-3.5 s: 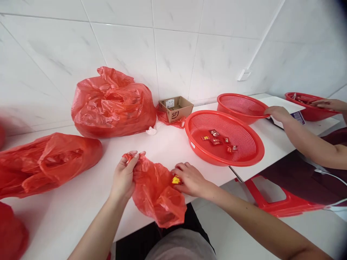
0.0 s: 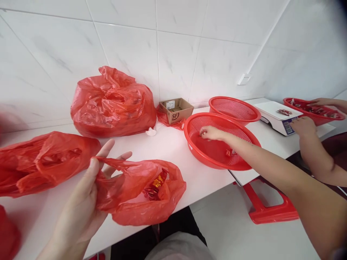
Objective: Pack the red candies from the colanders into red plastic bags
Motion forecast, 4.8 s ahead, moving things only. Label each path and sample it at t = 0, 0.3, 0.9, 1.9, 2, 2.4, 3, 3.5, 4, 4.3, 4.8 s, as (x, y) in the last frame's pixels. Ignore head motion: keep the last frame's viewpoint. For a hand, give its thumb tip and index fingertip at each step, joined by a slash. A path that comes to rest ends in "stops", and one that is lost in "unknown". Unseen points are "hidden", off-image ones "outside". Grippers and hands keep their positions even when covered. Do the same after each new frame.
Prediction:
small red plastic bag: (144, 192) (146, 192) hidden (130, 195) (125, 197) (120, 199) (125, 187) (139, 174) (137, 164) (136, 171) (145, 187)
handful of red candies: (203, 134) (162, 162) (151, 185) hidden hidden hidden hidden hidden hidden hidden hidden
right hand: (202, 135)/(201, 134) (162, 169)/(154, 163) (225, 158)/(225, 156) (179, 185)/(180, 177) (173, 175)/(169, 169) (130, 129)/(134, 117) (134, 144)/(139, 144) (127, 148)/(119, 139) (149, 123)/(152, 132) (143, 140)/(142, 147) (150, 152)/(149, 156)

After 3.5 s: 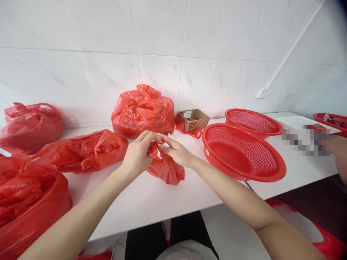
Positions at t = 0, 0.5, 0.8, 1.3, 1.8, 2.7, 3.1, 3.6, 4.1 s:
small red plastic bag: (165, 166) (162, 160) (160, 166) (163, 184) (163, 186) (159, 177) (158, 189) (157, 170) (151, 183)
left hand: (152, 146)/(159, 143) (150, 168)/(154, 166) (153, 161)/(158, 154) (154, 179)/(159, 170) (150, 186)/(159, 175) (142, 163)/(153, 161) (157, 164)/(152, 180) (155, 173)/(157, 170) (152, 169)/(154, 164)
right hand: (159, 145)/(152, 137) (173, 128)/(174, 135) (167, 141)/(165, 147) (169, 154)/(168, 157) (165, 161)/(166, 164) (156, 144)/(159, 149) (151, 156)/(148, 149) (166, 169)/(164, 161) (155, 173)/(158, 168)

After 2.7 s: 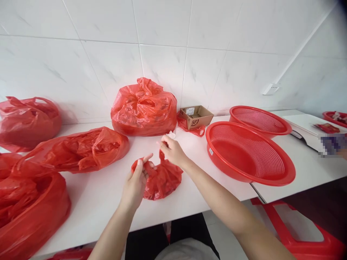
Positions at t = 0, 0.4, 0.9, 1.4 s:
small red plastic bag: (161, 179) (160, 193) (159, 172) (153, 186)
left hand: (143, 164)/(155, 162) (159, 166)/(153, 183) (157, 175)/(159, 172) (153, 171)/(156, 166)
right hand: (158, 144)/(161, 149) (153, 158)/(150, 149) (169, 171)/(166, 162) (157, 175)/(160, 170)

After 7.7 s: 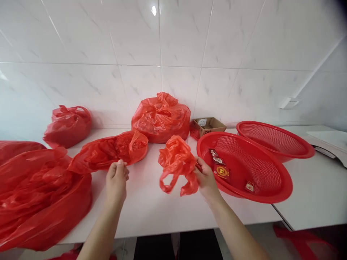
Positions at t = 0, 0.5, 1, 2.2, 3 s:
small red plastic bag: (177, 163) (184, 197) (166, 200) (155, 202) (165, 194)
left hand: (124, 160)/(125, 169) (168, 180)/(164, 171) (133, 178)/(126, 176) (150, 187)/(146, 195) (155, 182)/(152, 184)
right hand: (185, 164)/(184, 164) (186, 184)/(183, 189) (202, 181)/(201, 190) (182, 201)/(180, 202) (175, 192)/(173, 189)

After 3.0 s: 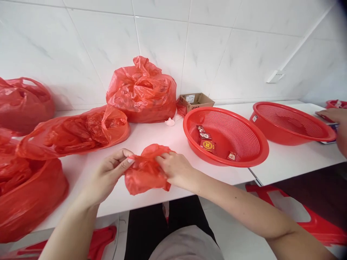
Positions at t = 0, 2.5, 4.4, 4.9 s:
small red plastic bag: (147, 170) (171, 174) (165, 171) (162, 172)
dark red and white candies: (203, 134) (201, 128) (164, 165) (166, 161)
left hand: (133, 159)/(131, 162) (147, 166)/(143, 148) (158, 162)/(144, 135) (149, 172)/(142, 143)
right hand: (160, 168)/(158, 165) (198, 130)/(199, 130) (165, 154)/(162, 152) (217, 152)/(214, 140)

